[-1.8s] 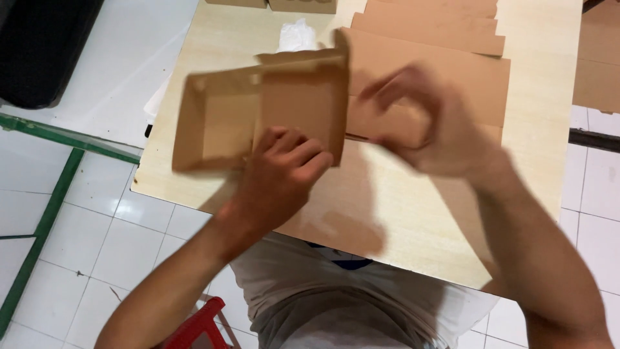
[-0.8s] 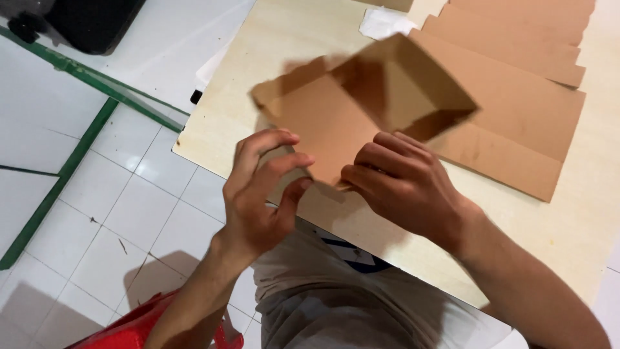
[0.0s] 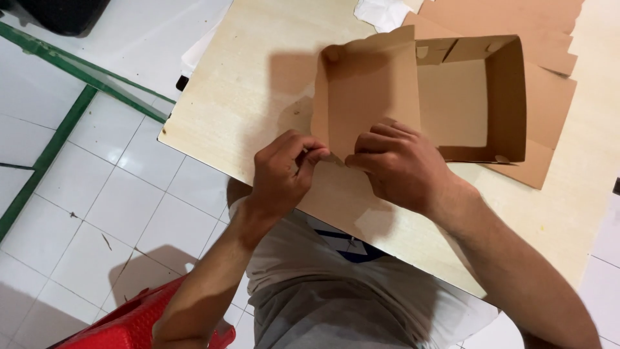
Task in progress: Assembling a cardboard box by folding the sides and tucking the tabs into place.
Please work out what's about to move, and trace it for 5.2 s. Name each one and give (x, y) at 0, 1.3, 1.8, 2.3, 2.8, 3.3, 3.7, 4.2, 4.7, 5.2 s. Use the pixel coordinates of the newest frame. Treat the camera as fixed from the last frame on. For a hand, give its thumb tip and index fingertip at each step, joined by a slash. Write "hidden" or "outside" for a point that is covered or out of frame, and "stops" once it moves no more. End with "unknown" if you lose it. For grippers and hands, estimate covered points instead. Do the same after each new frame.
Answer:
brown cardboard box with hinged lid: (418, 99) (436, 96) (433, 87) (431, 79) (464, 88) (471, 85) (473, 85) (472, 82) stops
left hand: (327, 146)/(323, 149) (342, 146)/(341, 138) (345, 141)/(350, 142) (341, 139)/(347, 142) (382, 157)/(388, 158) (395, 153)/(396, 159) (395, 152)/(399, 161) (403, 152)/(404, 158) stops
right hand: (353, 158)/(356, 167) (358, 154)/(364, 162) (353, 149)/(360, 161) (354, 144)/(362, 157) (400, 165)/(401, 173) (409, 167)/(410, 181) stops

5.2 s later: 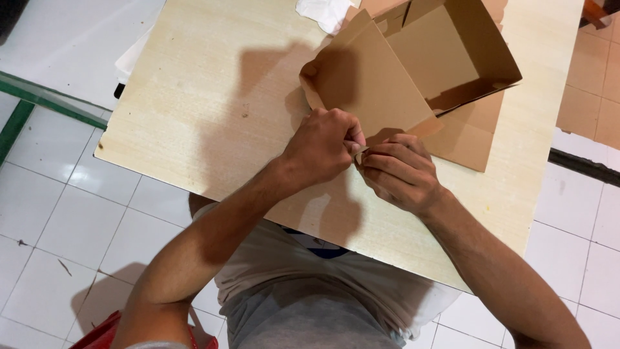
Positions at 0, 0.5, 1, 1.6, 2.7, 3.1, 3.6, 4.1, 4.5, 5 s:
brown cardboard box with hinged lid: (408, 73) (407, 74) (405, 73) (406, 70) (398, 66) (395, 63) (392, 62) (386, 62) (383, 65) (380, 71)

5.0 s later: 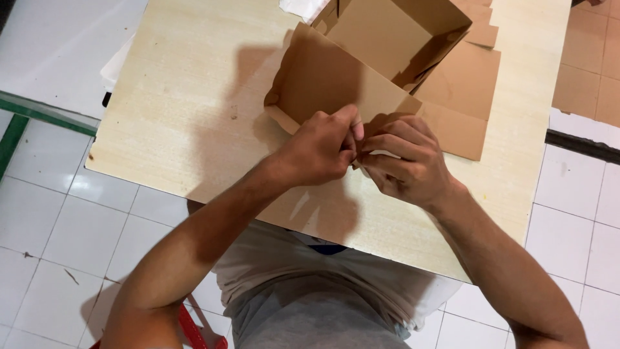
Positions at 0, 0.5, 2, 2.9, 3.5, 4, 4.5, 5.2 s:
brown cardboard box with hinged lid: (364, 64) (363, 69) (404, 61) (383, 57) (396, 59) (384, 58) (378, 63) (403, 81)
left hand: (350, 153)/(357, 142) (355, 156)/(361, 144) (348, 135)/(344, 151) (351, 141)/(350, 156) (348, 139)/(343, 152) (344, 136)/(340, 152) (342, 163)/(334, 139) (360, 116)/(333, 56)
right hand: (352, 152)/(360, 166) (355, 151)/(364, 170) (363, 146)/(371, 167) (369, 148)/(381, 170) (361, 145)/(368, 165) (363, 145)/(362, 159) (357, 156)/(360, 174) (465, 93)/(489, 85)

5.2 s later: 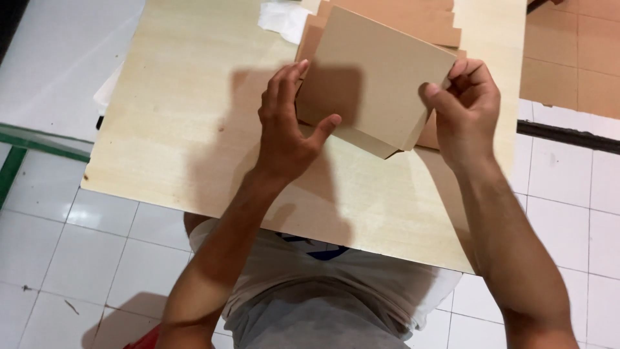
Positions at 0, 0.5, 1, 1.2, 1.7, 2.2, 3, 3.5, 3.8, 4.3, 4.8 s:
brown cardboard box with hinged lid: (373, 82) (382, 78) (317, 105) (300, 112) (299, 117) (302, 112) (317, 107) (331, 104) (331, 99) (323, 85) (326, 86)
left hand: (337, 118)/(306, 65) (370, 125)/(332, 58) (311, 179)/(324, 130) (287, 189)/(283, 133) (285, 181)/(260, 128) (278, 164)/(242, 142) (281, 160)/(249, 140) (284, 161)/(259, 151) (282, 156)/(260, 147) (277, 152)/(257, 143) (279, 148)/(258, 140)
right hand: (431, 89)/(452, 80) (499, 60)/(462, 40) (388, 137)/(382, 142) (356, 176)/(340, 168) (361, 130)/(386, 86) (338, 152)/(349, 117) (364, 134)/(376, 109) (390, 102)/(402, 75) (401, 71)/(400, 44) (419, 26)/(378, 42) (394, 52)/(388, 43)

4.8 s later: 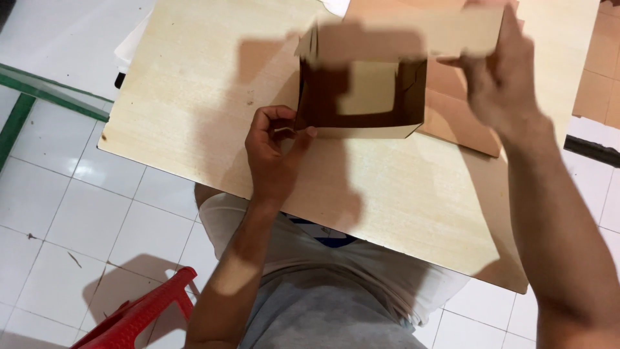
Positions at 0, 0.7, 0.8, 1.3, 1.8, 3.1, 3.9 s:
brown cardboard box with hinged lid: (378, 68) (362, 90) (363, 89) (365, 87) (365, 86) (380, 85) (384, 80)
left hand: (313, 129)/(292, 118) (313, 134)/(288, 110) (313, 133)/(286, 102) (299, 126)/(291, 88) (301, 124)/(291, 99) (329, 136)/(324, 138) (328, 135)/(325, 135)
right hand: (464, 37)/(456, 26) (410, 149)/(424, 92) (408, 148)/(426, 93) (410, 142)/(423, 93) (399, 151)/(415, 102) (334, 140)/(354, 93) (346, 140)/(344, 106)

